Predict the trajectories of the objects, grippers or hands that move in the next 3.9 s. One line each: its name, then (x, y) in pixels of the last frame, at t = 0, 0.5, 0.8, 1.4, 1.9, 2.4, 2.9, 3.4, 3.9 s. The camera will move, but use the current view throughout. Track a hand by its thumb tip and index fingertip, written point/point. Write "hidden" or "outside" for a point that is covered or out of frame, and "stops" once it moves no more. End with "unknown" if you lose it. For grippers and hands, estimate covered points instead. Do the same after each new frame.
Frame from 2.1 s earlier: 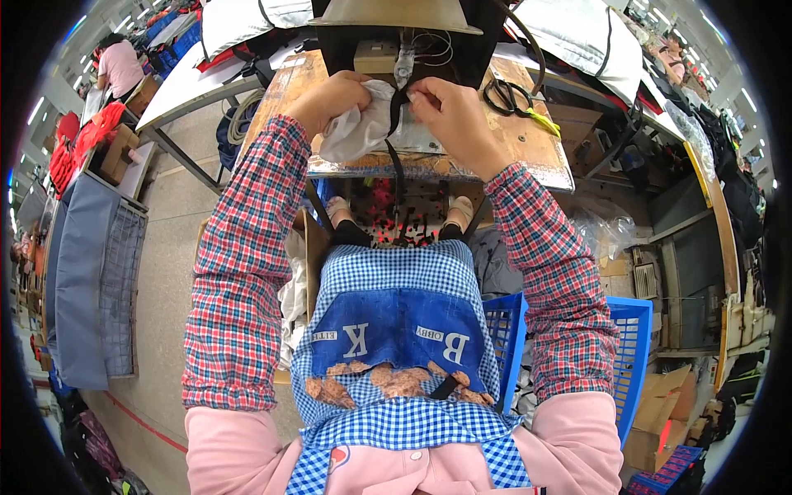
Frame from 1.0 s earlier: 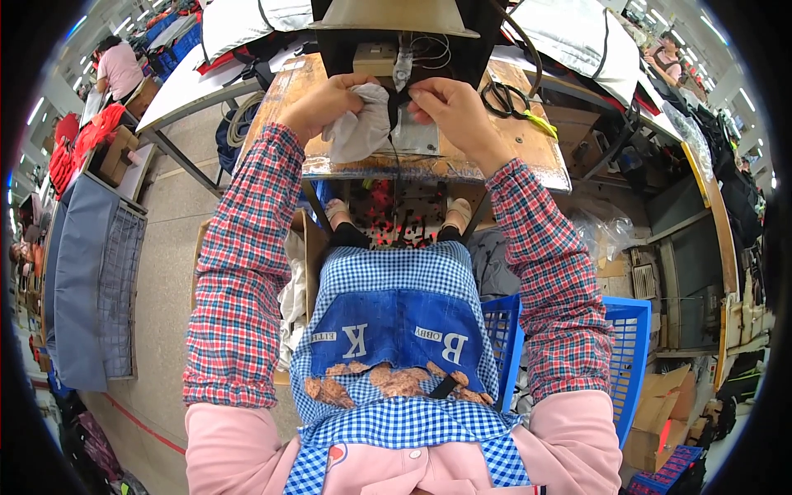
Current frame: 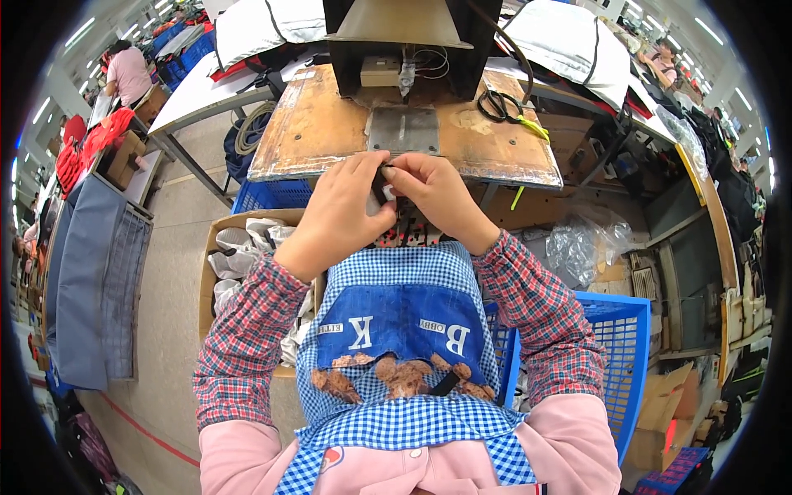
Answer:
white mesh pouch with black elastic trim: (382, 194) (358, 236) (361, 221) (380, 159) (386, 152) (389, 153) (389, 152) (389, 150) (363, 169)
left hand: (387, 197)/(382, 153) (378, 201)/(378, 195) (385, 182)/(386, 181) (389, 114)/(388, 118) (391, 105)/(387, 107) (390, 104)/(389, 107) (388, 104)/(389, 107) (387, 103)/(391, 108) (362, 123)/(372, 124)
right hand: (391, 171)/(384, 173) (397, 187)/(395, 194) (408, 167)/(407, 176) (411, 106)/(408, 121) (414, 98)/(411, 111) (415, 97)/(411, 109) (416, 97)/(412, 107) (418, 95)/(412, 105) (423, 111)/(420, 128)

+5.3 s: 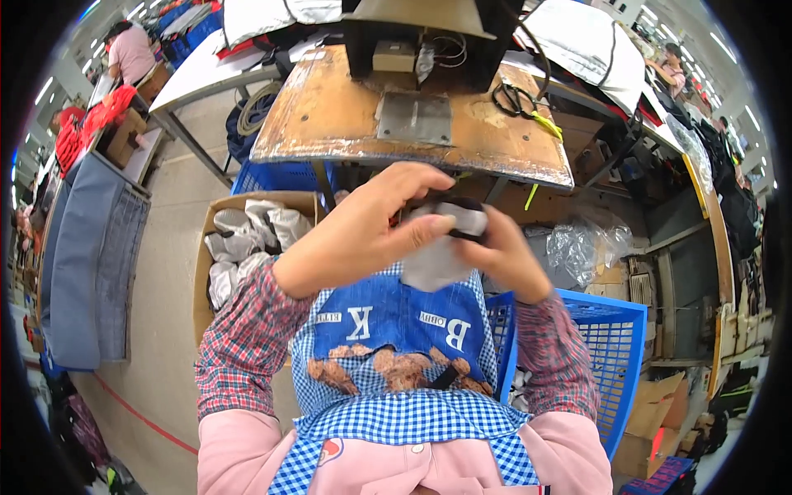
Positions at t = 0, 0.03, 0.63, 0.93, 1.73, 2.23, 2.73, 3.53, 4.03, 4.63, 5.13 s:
white mesh pouch with black elastic trim: (439, 251) (455, 258) hidden hidden hidden hidden hidden hidden hidden hidden hidden
white mesh pouch with black elastic trim: hidden hidden (231, 282) (231, 282) (231, 282) (226, 271) (274, 263) (500, 347) (526, 316) (438, 305) (417, 286)
left hand: (432, 222)/(441, 197) (438, 235)/(449, 193) (123, 373)/(272, 471) (182, 267)/(224, 279) (257, 285)/(254, 286) (250, 275)/(246, 269) (248, 269)/(240, 264) (320, 282)/(332, 278) (334, 245)/(346, 242) (392, 263)/(391, 278) (390, 265)/(393, 252)
right hand: (456, 247)/(449, 212) (476, 251)/(468, 218) (510, 272)/(514, 258) (403, 254)/(398, 232) (419, 260)/(417, 249) (395, 272)/(392, 264) (446, 290)/(445, 279) (340, 335)/(351, 293) (390, 269)/(370, 265) (419, 282)/(407, 266) (425, 251)/(422, 243)

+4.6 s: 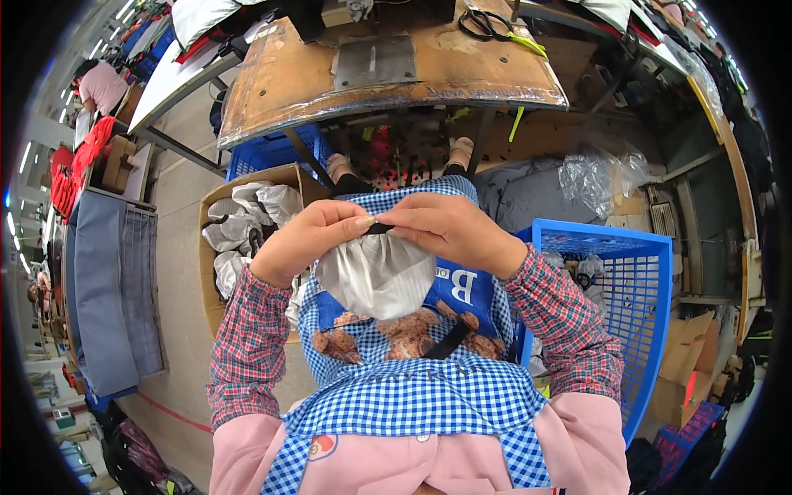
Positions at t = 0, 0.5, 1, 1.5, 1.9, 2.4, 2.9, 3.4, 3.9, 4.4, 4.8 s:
white mesh pouch with black elastic trim: (376, 269) (358, 246) (315, 121) (321, 72) (321, 69) (318, 69) (321, 71) (324, 130) (318, 149) (333, 100) (346, 79)
left hand: (368, 219)/(372, 235) (368, 222)/(372, 207) (334, 96)/(351, 91) (333, 50)/(331, 54) (335, 35)/(338, 46) (329, 42)/(339, 41) (332, 45)/(347, 35) (331, 85)/(326, 66) (333, 102)/(342, 95) (344, 53)/(345, 61) (347, 36)/(353, 40)
right hand: (401, 236)/(385, 220) (401, 201)/(398, 192) (381, 85)/(383, 83) (374, 34)/(375, 38) (374, 27)/(375, 31) (379, 25)/(376, 29) (381, 24)/(375, 34) (365, 82)/(359, 92) (359, 90)/(356, 103) (368, 46)/(364, 59) (372, 29)/(373, 39)

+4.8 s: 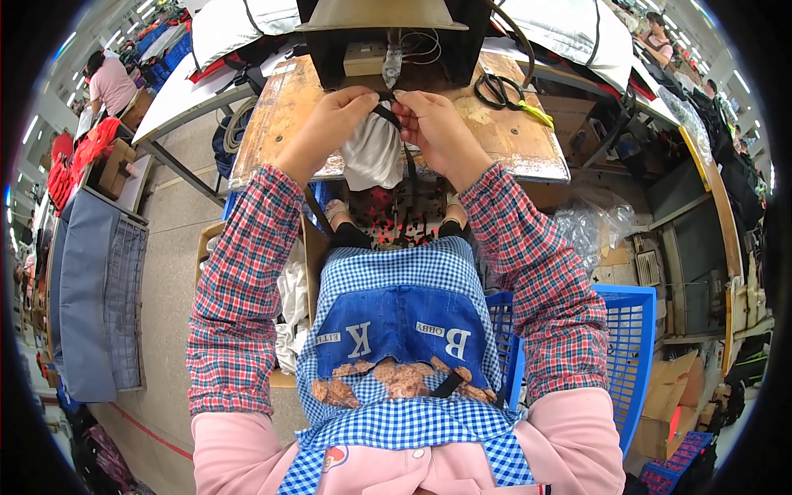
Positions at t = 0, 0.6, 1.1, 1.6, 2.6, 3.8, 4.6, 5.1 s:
white mesh pouch with black elastic trim: (372, 147) (375, 142) (375, 142) (362, 167) (363, 154) (380, 187) (387, 211) (365, 192)
left hand: (375, 99)/(377, 100) (374, 92)/(380, 94) (374, 93)/(376, 92) (355, 109)/(367, 110) (365, 101)/(376, 105) (379, 131)/(381, 143) (392, 170)/(395, 170) (382, 150)/(380, 146)
right hand: (399, 94)/(399, 105) (401, 89)/(397, 98) (404, 87)/(398, 95) (414, 105)/(406, 115) (394, 113)/(387, 117) (392, 159)/(400, 146) (408, 166)/(390, 170) (397, 140)/(393, 142)

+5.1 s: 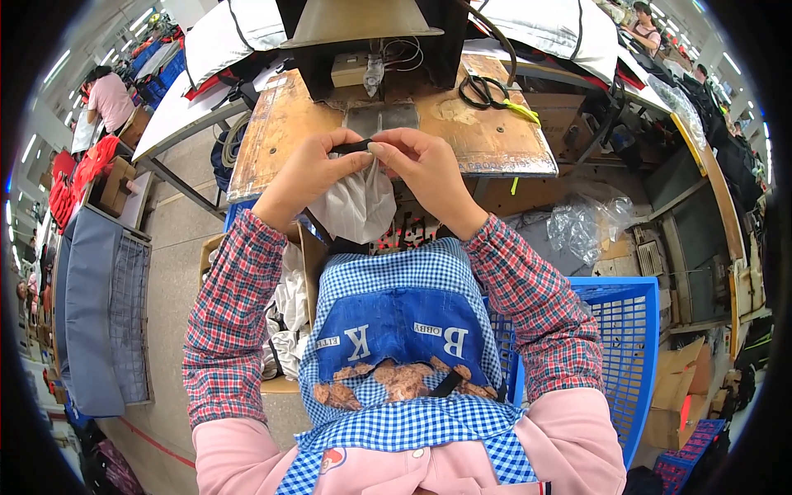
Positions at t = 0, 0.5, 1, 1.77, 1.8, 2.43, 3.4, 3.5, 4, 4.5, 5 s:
white mesh pouch with black elastic trim: (354, 197) (350, 169) (351, 151) (390, 215) (405, 225) hidden hidden hidden hidden hidden hidden
white mesh pouch with black elastic trim: hidden hidden hidden hidden hidden (253, 306) (326, 322) (332, 308) (349, 303) (358, 328) (362, 307)
left hand: (367, 156)/(366, 152) (365, 132)/(361, 125) (364, 115)/(364, 113) (389, 173)/(392, 152) (378, 185)/(381, 161) (256, 297)/(251, 297) (312, 306)/(317, 297) (315, 289)/(315, 277) (347, 311)/(346, 287) (343, 338)/(364, 309) (355, 293)/(370, 281)
right hand: (381, 146)/(378, 147) (384, 117)/(377, 126) (383, 100)/(376, 108) (404, 193)/(402, 185) (433, 206)/(429, 195) (550, 289)/(554, 272) (341, 312)/(338, 291) (348, 298)/(351, 283) (363, 285)/(354, 265) (384, 310)/(370, 299) (380, 278)/(371, 264)

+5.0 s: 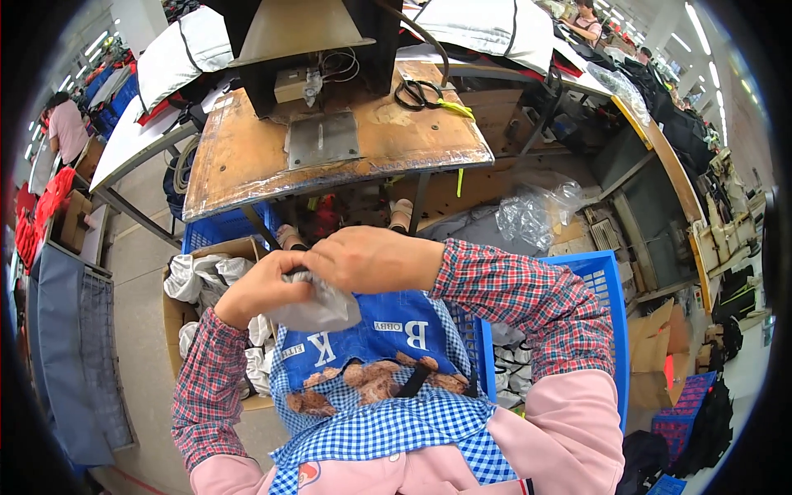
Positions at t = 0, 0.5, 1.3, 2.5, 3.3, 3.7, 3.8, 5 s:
white mesh pouch with black elastic trim: (318, 306) (299, 222) (288, 160) (287, 152) (288, 161) (297, 214) (296, 224) (293, 174)
left hand: (309, 293)/(323, 281) (296, 196)/(304, 189) (291, 131)/(299, 119) (290, 126)/(302, 113) (284, 137)/(298, 124) (286, 181)/(292, 161) (289, 188)/(284, 155) (298, 134)/(299, 132)
right hand: (331, 275)/(321, 263) (330, 183)/(328, 173) (320, 127)/(323, 118) (319, 115)/(321, 115) (325, 115)/(318, 119) (311, 166)/(309, 178) (306, 173)/(305, 186) (319, 120)/(316, 130)

